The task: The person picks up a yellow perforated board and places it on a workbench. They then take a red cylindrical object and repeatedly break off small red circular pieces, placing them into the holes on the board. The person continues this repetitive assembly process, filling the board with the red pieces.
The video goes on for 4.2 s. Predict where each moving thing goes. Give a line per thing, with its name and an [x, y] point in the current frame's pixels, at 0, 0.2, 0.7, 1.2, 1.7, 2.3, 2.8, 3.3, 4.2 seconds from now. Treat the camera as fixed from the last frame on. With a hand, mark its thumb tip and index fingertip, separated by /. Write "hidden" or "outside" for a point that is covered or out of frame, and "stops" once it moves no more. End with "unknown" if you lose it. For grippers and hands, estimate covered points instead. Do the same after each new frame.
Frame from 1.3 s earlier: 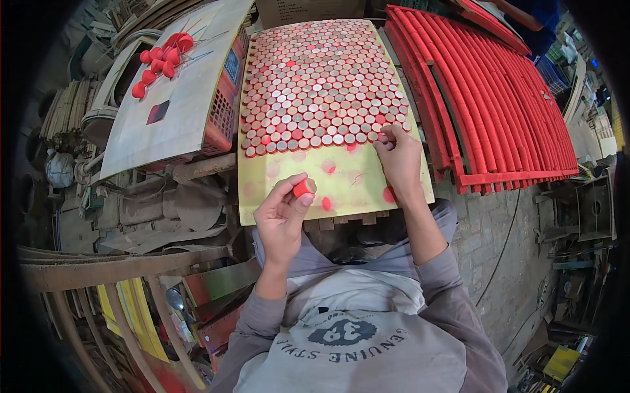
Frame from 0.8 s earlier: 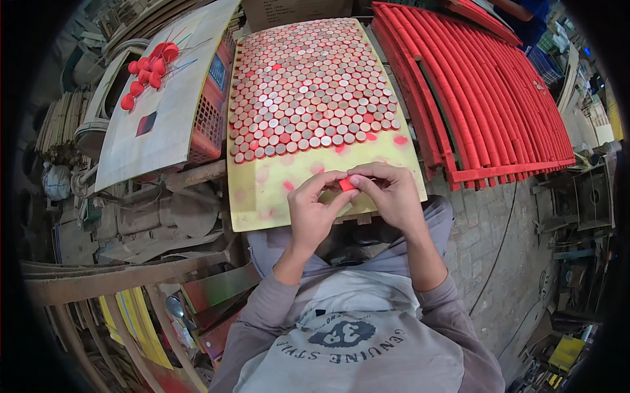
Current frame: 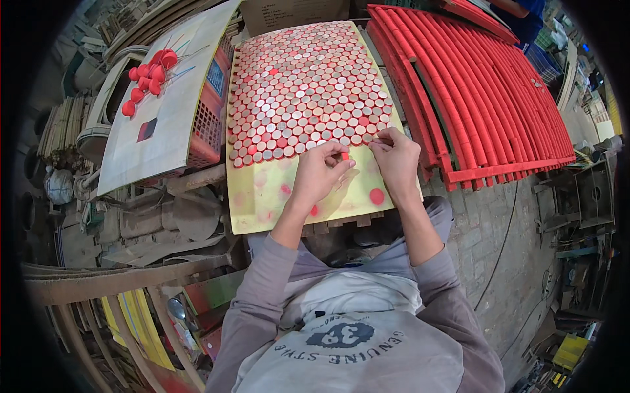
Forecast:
short red cylindrical piece: [345, 156] [345, 153] [361, 166] hidden hidden hidden hidden hidden hidden
left hand: [350, 164]/[345, 152] [350, 162]/[346, 151] [365, 175]/[360, 159] [374, 149]/[368, 137] [379, 146]/[370, 134] [346, 191]/[340, 181] [353, 222]/[349, 214] [308, 199]/[307, 193] [344, 229]/[326, 191]
right hand: [373, 144]/[379, 135] [371, 143]/[379, 134] [367, 169]/[367, 160] [388, 145]/[397, 125] [390, 142]/[400, 122] [466, 133]/[473, 130] [400, 39]/[412, 42] [391, 37]/[404, 40] [315, 206]/[337, 211]

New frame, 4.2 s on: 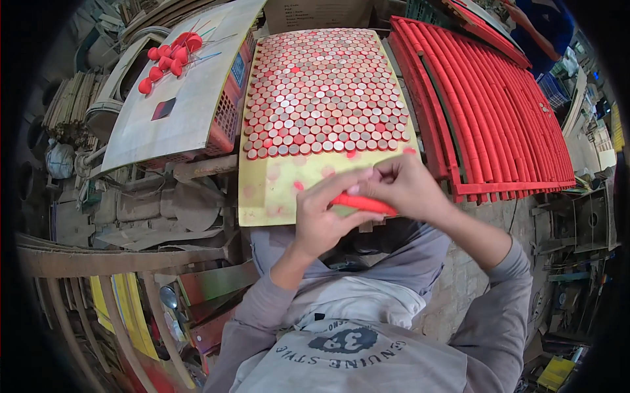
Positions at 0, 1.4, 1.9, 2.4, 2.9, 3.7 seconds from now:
red cylindrical stick: [362, 203] [343, 286] [372, 263] [381, 211] [374, 168] [353, 181]
small red round piece: hidden hidden hidden [415, 214] [402, 166] [398, 179]
left hand: [377, 216]/[365, 175] [359, 296]/[359, 284] [386, 268]/[383, 256] [402, 218]/[403, 208] [380, 176]/[382, 159] [358, 193]/[356, 167]
right hand: [352, 189]/[370, 198] [368, 300]/[365, 285] [395, 273]/[397, 255] [410, 221]/[409, 207] [400, 173]/[402, 161] [412, 201]/[420, 191]

